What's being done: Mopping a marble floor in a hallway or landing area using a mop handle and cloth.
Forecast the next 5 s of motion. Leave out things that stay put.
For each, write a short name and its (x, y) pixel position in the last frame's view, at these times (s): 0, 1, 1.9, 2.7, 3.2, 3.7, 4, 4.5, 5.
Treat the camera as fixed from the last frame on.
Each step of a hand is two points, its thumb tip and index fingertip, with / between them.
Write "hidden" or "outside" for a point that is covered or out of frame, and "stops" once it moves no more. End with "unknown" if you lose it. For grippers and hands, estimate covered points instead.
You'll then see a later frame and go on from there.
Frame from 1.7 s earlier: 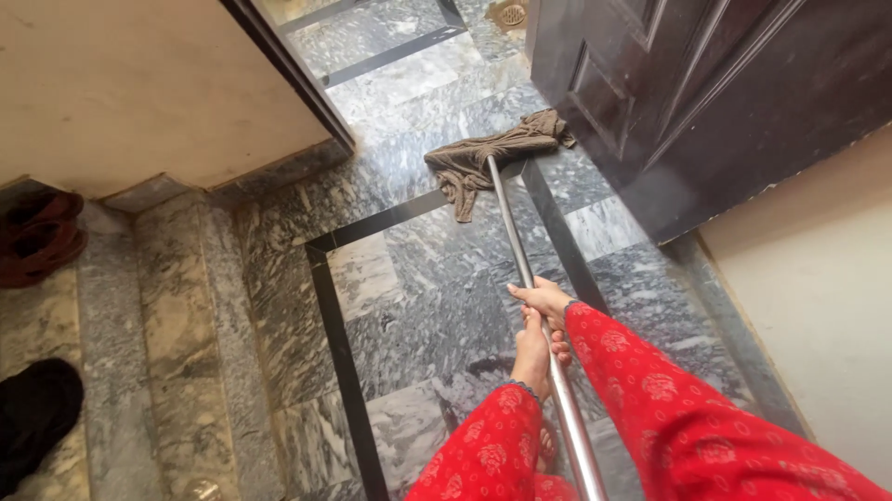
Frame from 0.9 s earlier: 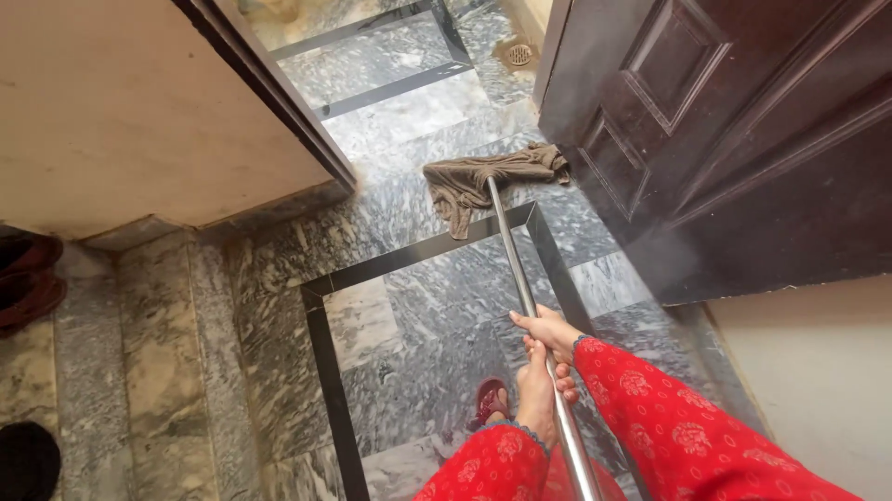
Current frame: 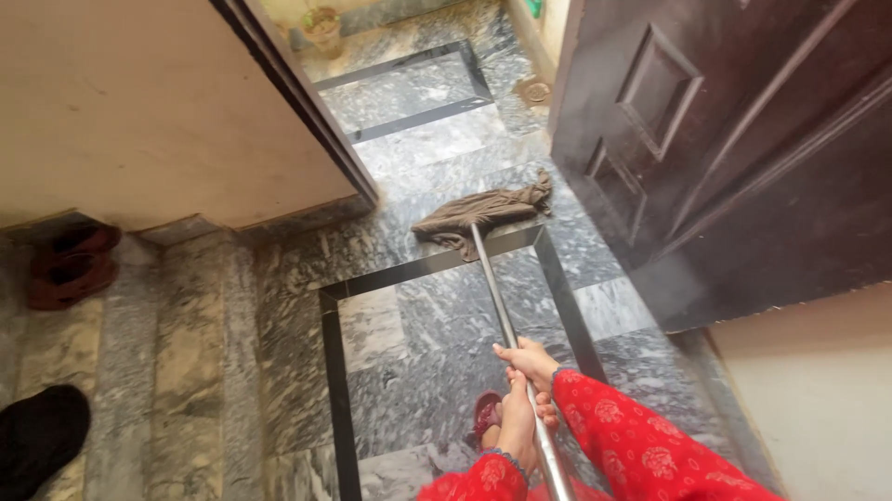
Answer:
steel-handled mop with brown cloth: (475, 221) (471, 155) (487, 190) (517, 264) (519, 294) (510, 348) (509, 369) (534, 403) (548, 437)
left hand: (511, 370)/(531, 387) (478, 269)/(492, 284) (541, 338)/(556, 349) (582, 427)/(601, 444) (586, 478)/(603, 489) outside outside outside outside
right hand: (493, 348)/(504, 354) (470, 260)/(479, 264) (527, 313)/(533, 301) (565, 398)/(571, 378) (568, 431)/(571, 417) (566, 499)/(573, 471) outside/(578, 480) outside outside

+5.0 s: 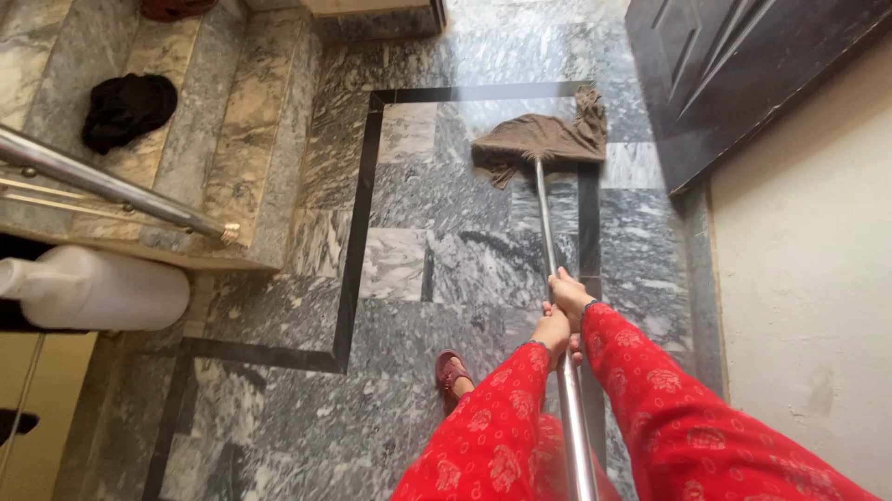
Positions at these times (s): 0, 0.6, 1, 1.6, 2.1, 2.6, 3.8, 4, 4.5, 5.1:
steel-handled mop with brown cloth: (538, 147) (529, 196) (523, 247) (521, 318) (522, 389) (540, 449) outside (489, 492) (509, 440) (540, 345)
left hand: (556, 302)/(568, 319) (549, 356)/(559, 374) (531, 422)/(541, 444) (543, 498)/outside outside outside outside outside outside outside
right hand: (549, 278)/(560, 268) (543, 328)/(553, 315) (530, 382)/(540, 367) (536, 457)/(551, 434) outside outside outside outside outside (518, 491)/(530, 472)

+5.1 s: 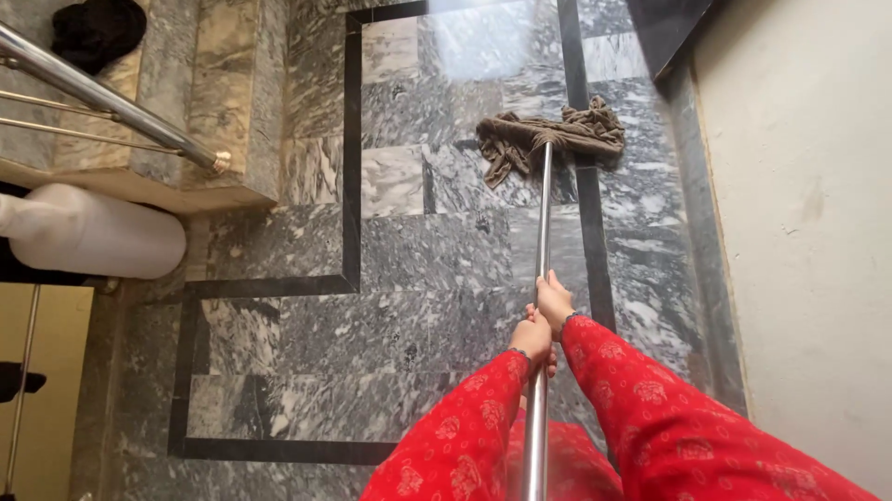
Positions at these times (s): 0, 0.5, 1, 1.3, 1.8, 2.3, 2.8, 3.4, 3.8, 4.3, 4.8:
steel-handled mop with brown cloth: (548, 139) (551, 103) (555, 72) (554, 51) (573, 12) outside (578, 1) (576, 36) (564, 61) (569, 98) (575, 132)
left hand: (538, 310)/(550, 334) (534, 259)/(543, 280) (529, 219)/(536, 240) (529, 190)/(541, 218) (537, 152)/(540, 173) (547, 135)/(552, 161) (548, 134)/(553, 159) (540, 183)/(542, 209) (532, 219)/(541, 243) (546, 254)/(553, 276) (562, 303)/(571, 325)
right hand: (539, 279)/(547, 271) (536, 234)/(548, 231) (534, 197)/(546, 197) (538, 179)/(550, 179) (542, 135)/(554, 139) (553, 117)/(565, 122) (552, 118)/(562, 123) (545, 165)/(556, 167) (538, 200)/(547, 200) (547, 232)/(561, 231) (560, 275)/(572, 268)

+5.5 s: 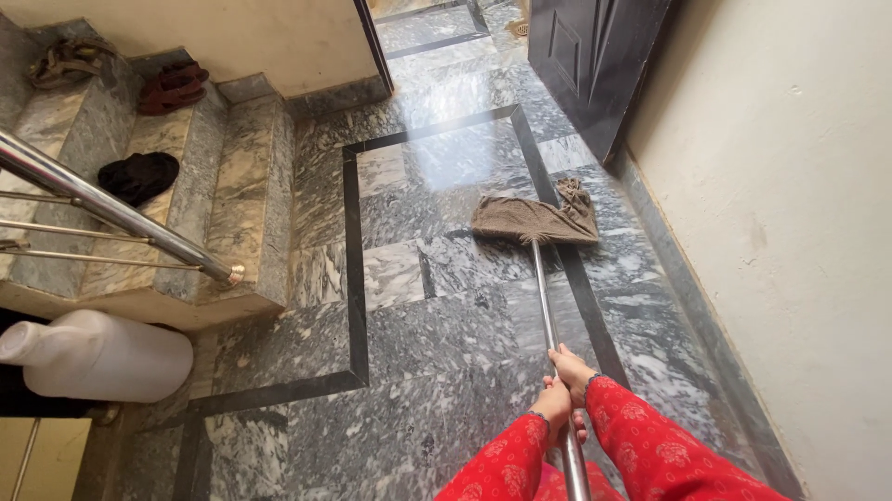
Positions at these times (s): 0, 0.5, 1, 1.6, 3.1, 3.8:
steel-handled mop with brown cloth: (535, 228) (539, 260) (564, 261) (594, 275) (606, 300) (608, 301)
left hand: (557, 373)/(572, 395) (572, 411)/(588, 434) (564, 405)/(581, 433) (607, 443)/(617, 471) (618, 470)/outside (602, 463)/(597, 475)
right hand: (549, 349)/(560, 342) (561, 382)/(571, 372) (572, 375)/(571, 372) (611, 391)/(603, 418) (608, 427)/(591, 445) (609, 430)/(596, 436)

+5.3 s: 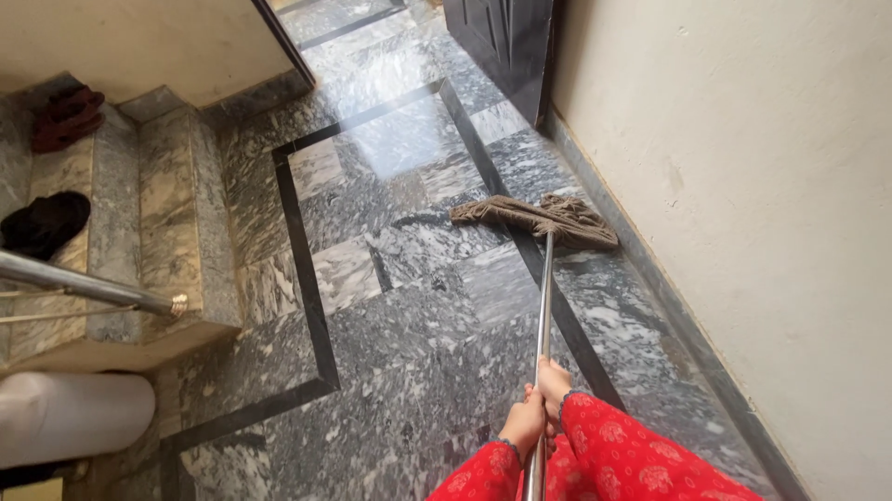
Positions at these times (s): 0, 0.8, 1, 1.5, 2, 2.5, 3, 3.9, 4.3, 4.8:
steel-handled mop with brown cloth: (546, 224) (525, 301) (516, 310) (532, 328) (553, 343) (555, 382) (541, 457) (539, 448) (551, 466) (552, 466)
left hand: (536, 387)/(548, 415) (506, 500)/outside outside outside outside outside outside outside outside outside
right hand: (542, 357)/(537, 362) (519, 450)/(514, 449) (515, 463)/(511, 459) (540, 484)/(539, 477) outside/(555, 497) outside outside outside outside outside

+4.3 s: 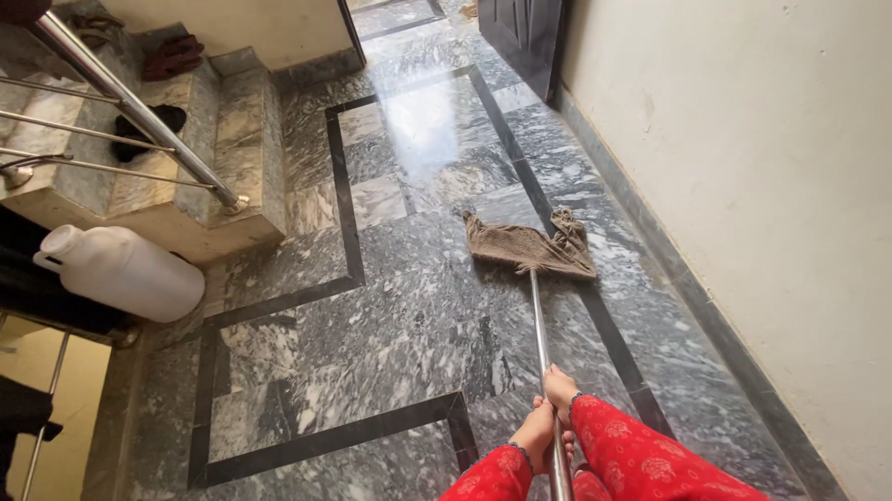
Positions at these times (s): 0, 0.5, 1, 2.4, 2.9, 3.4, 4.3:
left hand: (544, 399)/(566, 425) (542, 393)/(568, 424) (548, 402)/(568, 423) (538, 396)/(562, 422) (539, 394)/(561, 422) (547, 388)/(561, 401) (548, 389)/(573, 417)

